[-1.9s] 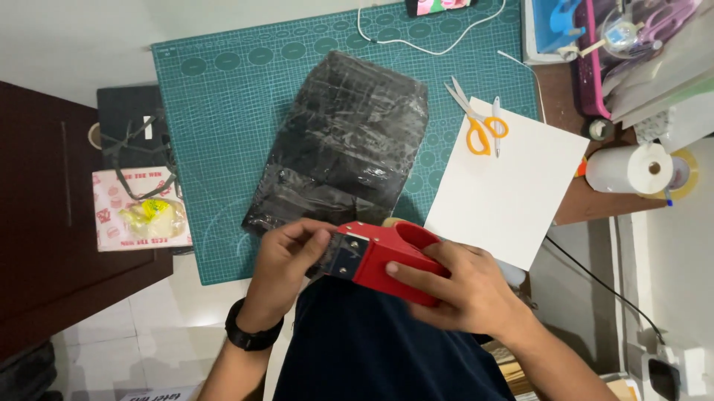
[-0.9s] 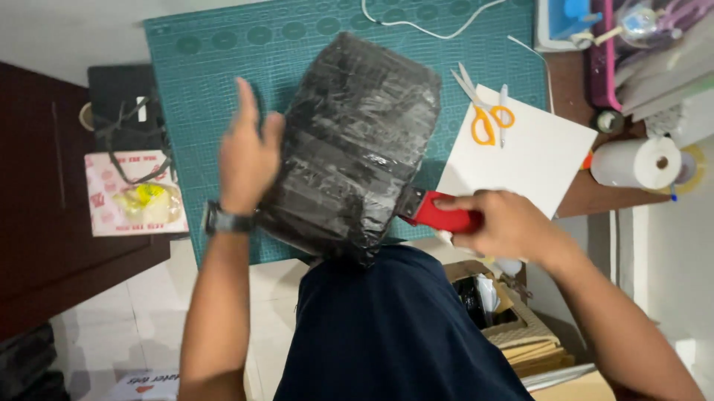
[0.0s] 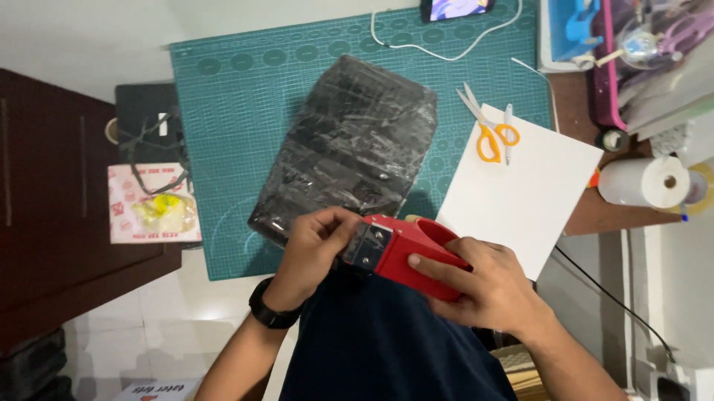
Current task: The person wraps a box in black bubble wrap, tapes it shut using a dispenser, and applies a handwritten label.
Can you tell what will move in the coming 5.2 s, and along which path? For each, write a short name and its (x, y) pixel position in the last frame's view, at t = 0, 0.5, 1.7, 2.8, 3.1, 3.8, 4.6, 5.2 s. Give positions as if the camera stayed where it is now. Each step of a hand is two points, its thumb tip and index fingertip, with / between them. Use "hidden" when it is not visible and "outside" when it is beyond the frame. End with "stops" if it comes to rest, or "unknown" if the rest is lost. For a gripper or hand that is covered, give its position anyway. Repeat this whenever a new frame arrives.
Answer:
black bubble-wrapped box: (348, 154) (348, 154) (333, 157) (305, 130) (304, 123) (302, 129) (298, 137) (306, 147)
red tape dispenser: (407, 255) (398, 231) (494, 192) (499, 206) stops
left hand: (357, 218)/(365, 229) (335, 185)/(341, 187) (269, 100)/(267, 75) (232, 74)/(239, 71) (233, 75)/(238, 69) (232, 77)/(240, 76) (229, 78)/(238, 77) (222, 105)/(239, 115)
right hand: (430, 288)/(417, 258) (423, 270)/(409, 240) (488, 214)/(497, 190) (360, 135)/(404, 100) (269, 149)/(290, 86) (296, 247)/(271, 229) (328, 229)/(333, 180) (390, 156)/(360, 167)

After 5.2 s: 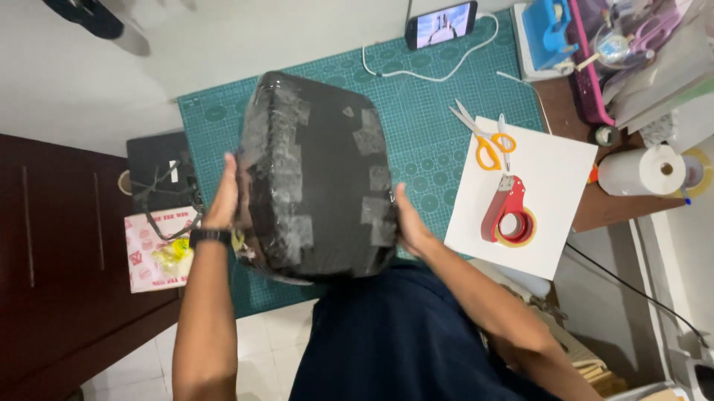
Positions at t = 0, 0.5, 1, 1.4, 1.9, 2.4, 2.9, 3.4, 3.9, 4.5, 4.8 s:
black bubble-wrapped box: (317, 176) (343, 184) (346, 181) (327, 186) (309, 207) (308, 197) stops
white pen: (503, 140) (503, 140) (503, 140) (503, 140) (500, 131) (568, 113) (441, 161) (383, 177) (378, 183) (374, 191) (377, 190)
white paper label: hidden (348, 270) (348, 270) (320, 286) (282, 309) (233, 338) (340, 224) (325, 224) (320, 219) (324, 218) (327, 216)
left hand: (238, 148)/(251, 154) (273, 236)/(289, 243) (234, 239)/(269, 232) (340, 268)/(334, 258) (332, 266)/(321, 262) (243, 347)/(238, 359) (341, 221)/(337, 218) (325, 232)/(329, 230) (311, 230)/(323, 230) (311, 230)/(323, 234) (316, 228)/(324, 226)
right hand: (397, 175)/(369, 189) (430, 158)/(421, 195) (432, 186)/(422, 194) (448, 192)/(442, 186) (497, 162)/(512, 143) (540, 137)/(556, 128) (377, 200)/(397, 194) (334, 201)/(370, 197) (341, 192)/(369, 197) (337, 192)/(373, 192) (341, 191)/(375, 186)

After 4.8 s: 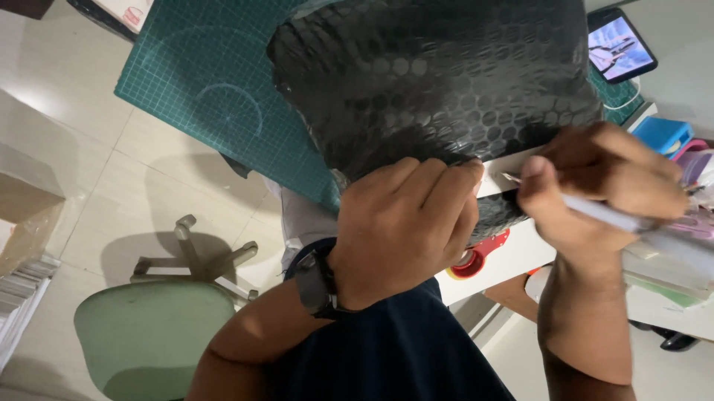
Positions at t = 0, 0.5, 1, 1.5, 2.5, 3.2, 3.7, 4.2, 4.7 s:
orange-handled scissors: (531, 178) (531, 178) (531, 178) (531, 178) (531, 178) (531, 178) (531, 178) (531, 178) (510, 169)
white pen: (611, 217) (606, 209) (604, 210) (646, 195) (687, 172) outside (555, 168) (549, 162) (549, 162)
white paper label: (504, 173) (508, 173) (508, 171) (515, 171) (514, 167) (516, 167) (490, 168) (551, 213) (582, 208)
left hand: (468, 170)/(473, 175) (464, 168)/(469, 178) (466, 169)/(473, 174) (469, 167)/(471, 182) (478, 165)/(475, 174) (473, 173)/(481, 171) (439, 200)/(426, 180) (499, 228)/(512, 202) (543, 233)/(546, 200)
right hand: (531, 154)/(575, 194) (536, 144)/(575, 193) (539, 143)/(576, 192) (579, 141)/(621, 178) (563, 133)/(611, 188) (588, 130)/(618, 169) (502, 166)/(496, 179) (473, 254)/(482, 254) (505, 182)/(510, 171)

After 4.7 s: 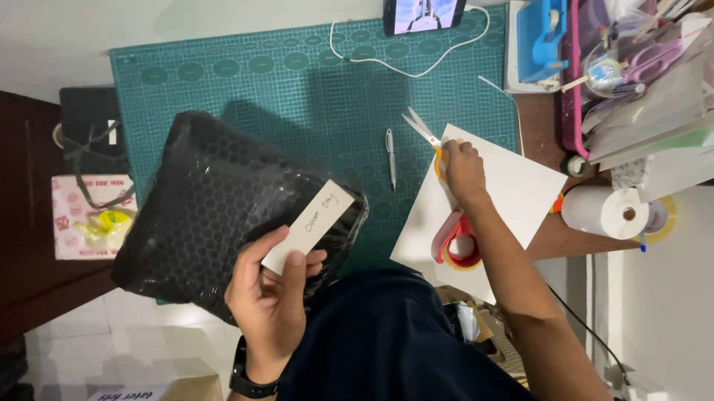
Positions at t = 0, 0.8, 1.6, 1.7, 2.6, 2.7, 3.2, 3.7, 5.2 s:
red tape dispenser: (455, 238) (455, 238) (455, 238) (455, 238) (455, 238) (455, 238) (455, 238) (455, 238) (390, 323)
orange-handled scissors: (438, 147) (440, 304) (462, 222) (465, 179) (483, 140) stops
white paper label: (316, 217) (410, 215) (401, 200) (401, 200) (368, 197) (366, 197) (384, 192) (331, 320) (218, 233)
blank white paper offcut: hidden hidden (388, 248) (391, 264) (369, 227) stops
left hand: (296, 254)/(287, 231) (376, 244)/(367, 225) (398, 251)/(396, 238) (401, 266)/(399, 254) (376, 236)/(382, 225) (375, 236)/(381, 225) (399, 292)/(408, 282) (339, 303)/(346, 295) outside/(308, 364)
right hand: (448, 158)/(446, 146) (467, 367)/(422, 276) (454, 247)/(453, 224) (463, 197)/(469, 175) (367, 202)/(361, 178) (368, 207)/(363, 175) (390, 185)/(388, 178) (429, 265)/(438, 253) outside/(393, 389)

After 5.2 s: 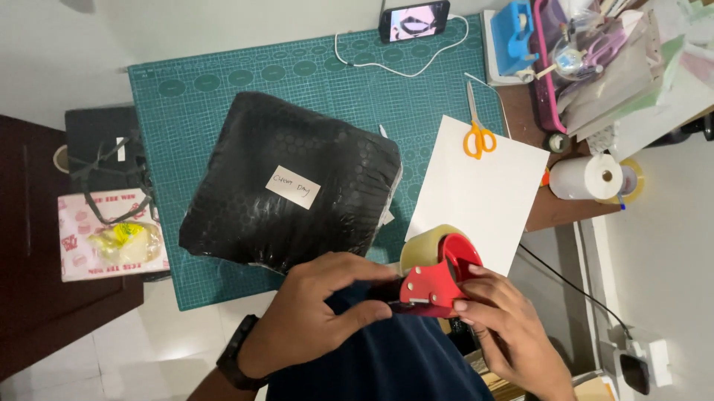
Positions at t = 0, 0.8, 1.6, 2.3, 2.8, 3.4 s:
red tape dispenser: (430, 278) (393, 285) (447, 253) (464, 193) stops
piece of clear tape: hidden hidden (418, 247) (437, 284) (371, 272) (293, 176)
left hand: (388, 308)/(396, 271) (337, 260)/(303, 226) (443, 287)/(468, 305) (419, 300)/(394, 282) (349, 277)/(271, 231) (267, 167)/(202, 123)
right hand: (473, 320)/(458, 305) (422, 320)/(400, 293) (460, 284)/(456, 243) (457, 203)/(465, 184) (386, 283)/(378, 259) (320, 195)/(339, 187)

